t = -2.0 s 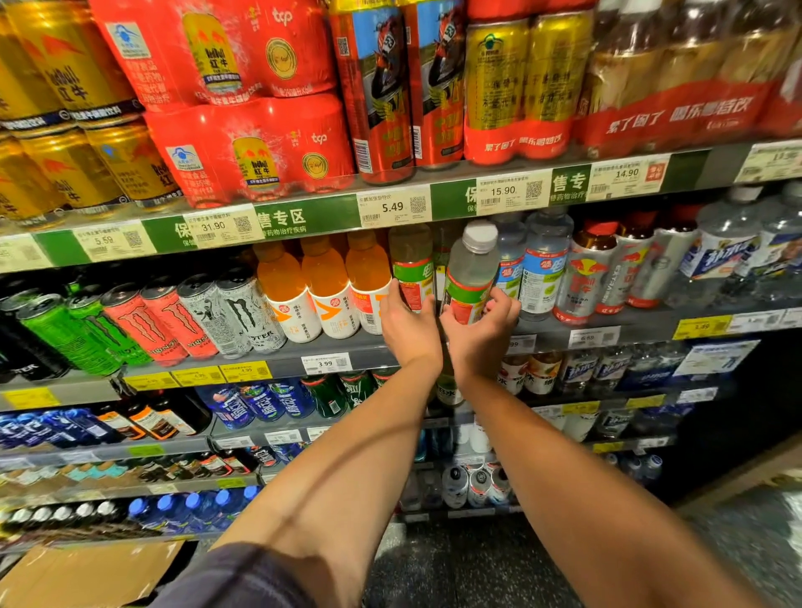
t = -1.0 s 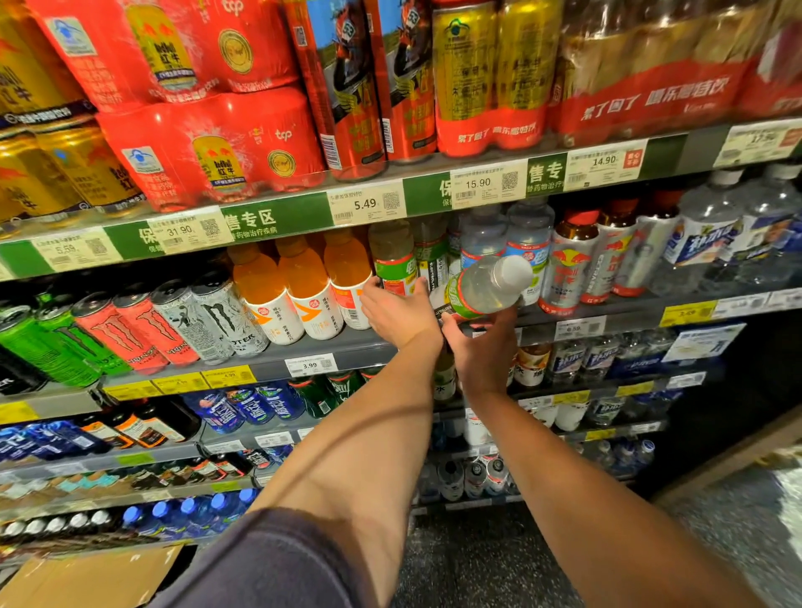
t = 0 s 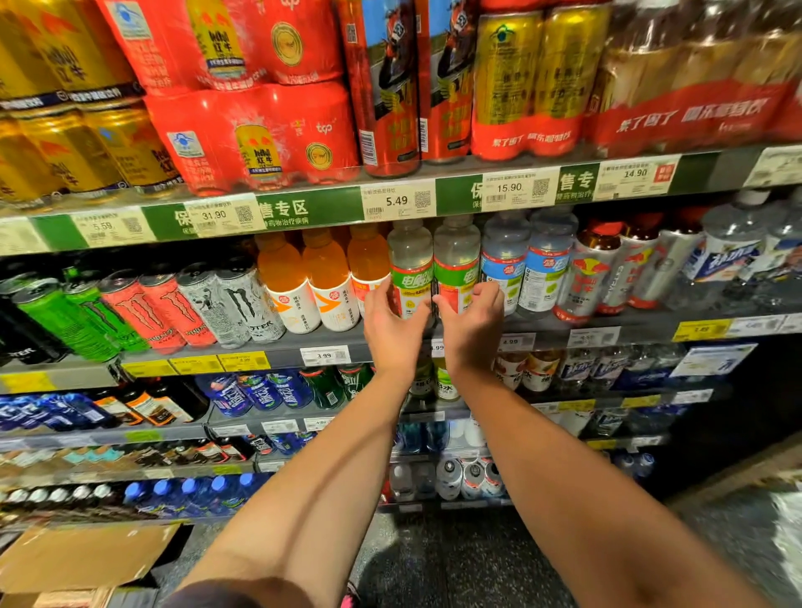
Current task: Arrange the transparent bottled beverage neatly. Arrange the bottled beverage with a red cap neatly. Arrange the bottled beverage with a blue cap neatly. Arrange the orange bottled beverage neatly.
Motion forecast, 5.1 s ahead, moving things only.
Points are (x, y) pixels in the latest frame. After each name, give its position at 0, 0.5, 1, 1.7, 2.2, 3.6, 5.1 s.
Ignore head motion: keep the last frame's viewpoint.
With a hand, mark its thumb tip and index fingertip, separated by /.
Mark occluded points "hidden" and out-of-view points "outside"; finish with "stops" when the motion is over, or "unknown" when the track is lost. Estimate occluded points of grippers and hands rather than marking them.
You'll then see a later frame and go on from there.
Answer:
clear bottle with green label: (411, 270) (413, 270) (404, 286) stops
left hand: (427, 299)/(392, 279) (414, 303)/(397, 289) (489, 320)/(475, 311) (600, 290)/(569, 272) (620, 286)/(597, 276) (774, 290)/(776, 284) (699, 374)/(690, 352)
right hand: (438, 298)/(472, 294) (441, 303)/(469, 298) (518, 305)/(547, 306) (621, 282)/(643, 267) (669, 276)/(689, 272) outside (701, 371)/(717, 346)

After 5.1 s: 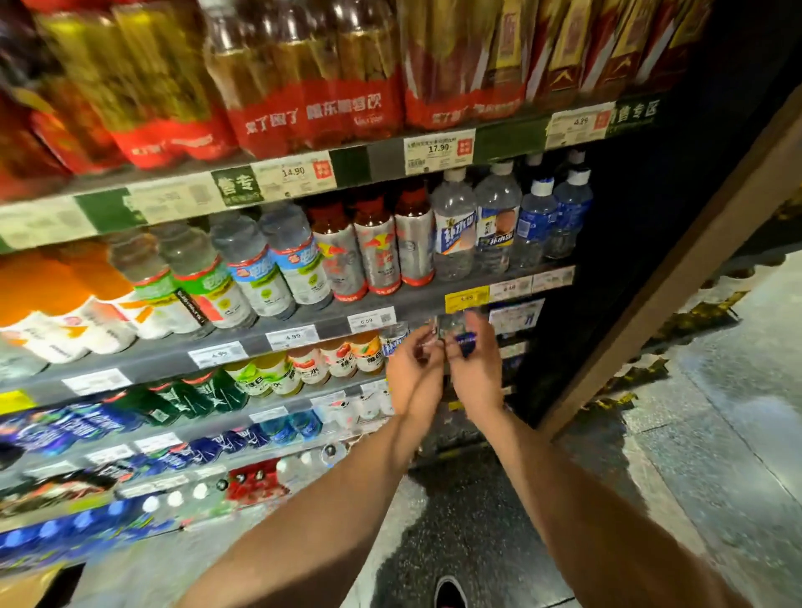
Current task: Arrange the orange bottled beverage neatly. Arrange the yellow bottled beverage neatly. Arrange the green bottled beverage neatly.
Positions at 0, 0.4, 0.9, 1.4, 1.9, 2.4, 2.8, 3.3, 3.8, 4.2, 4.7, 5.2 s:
left hand: (437, 345)/(434, 326) (374, 390)/(365, 382) (396, 350)/(388, 358) (368, 356)/(356, 355) (337, 365)/(326, 362) (311, 362)/(296, 356) (295, 375)/(287, 375) (283, 386)/(267, 379) (246, 382)/(237, 383) (189, 403)/(176, 408) (191, 394)/(173, 388) (155, 410)/(129, 408)
right hand: (450, 340)/(466, 314) (396, 378)/(415, 365) (417, 354)/(426, 352) (389, 359)/(390, 358) (369, 356)/(371, 359) (328, 360)/(351, 356) (324, 367)/(334, 365) (284, 384)/(291, 379) (276, 374)/(288, 373) (208, 402)/(229, 388) (202, 394)/(233, 376) (177, 407)/(193, 400)

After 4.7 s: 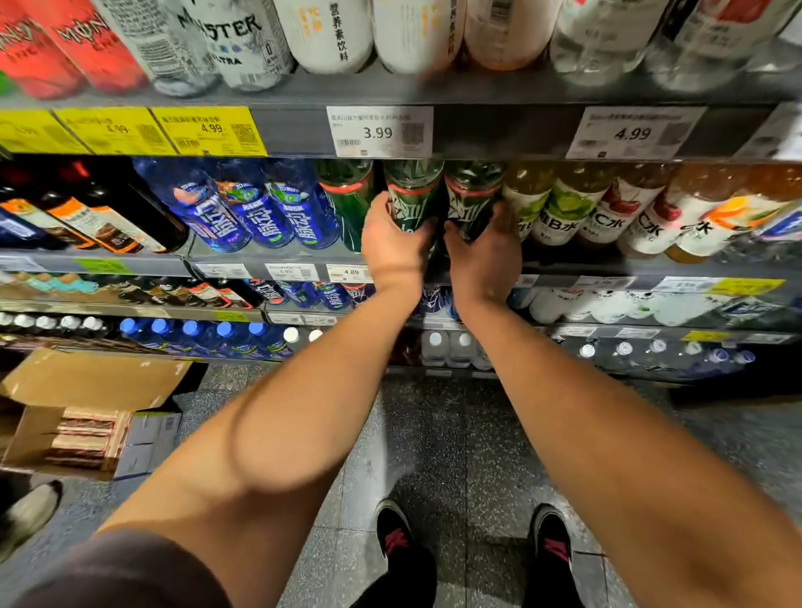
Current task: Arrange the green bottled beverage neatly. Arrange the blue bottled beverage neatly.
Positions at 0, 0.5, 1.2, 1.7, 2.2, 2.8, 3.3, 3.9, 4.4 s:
left hand: (432, 217)/(402, 199) (377, 226)/(337, 213) (383, 229)/(358, 203) (286, 238)/(256, 227) (274, 229)/(245, 204) (276, 230)/(253, 209) (265, 236)/(250, 212) (226, 219)/(194, 199) (217, 246)/(205, 216)
right hand: (450, 221)/(495, 205) (418, 230)/(438, 226) (405, 232)/(434, 217) (305, 249)/(337, 229) (284, 223)/(332, 199) (295, 235)/(334, 221) (267, 243)/(288, 242) (237, 224)/(280, 209) (245, 227)/(282, 218)

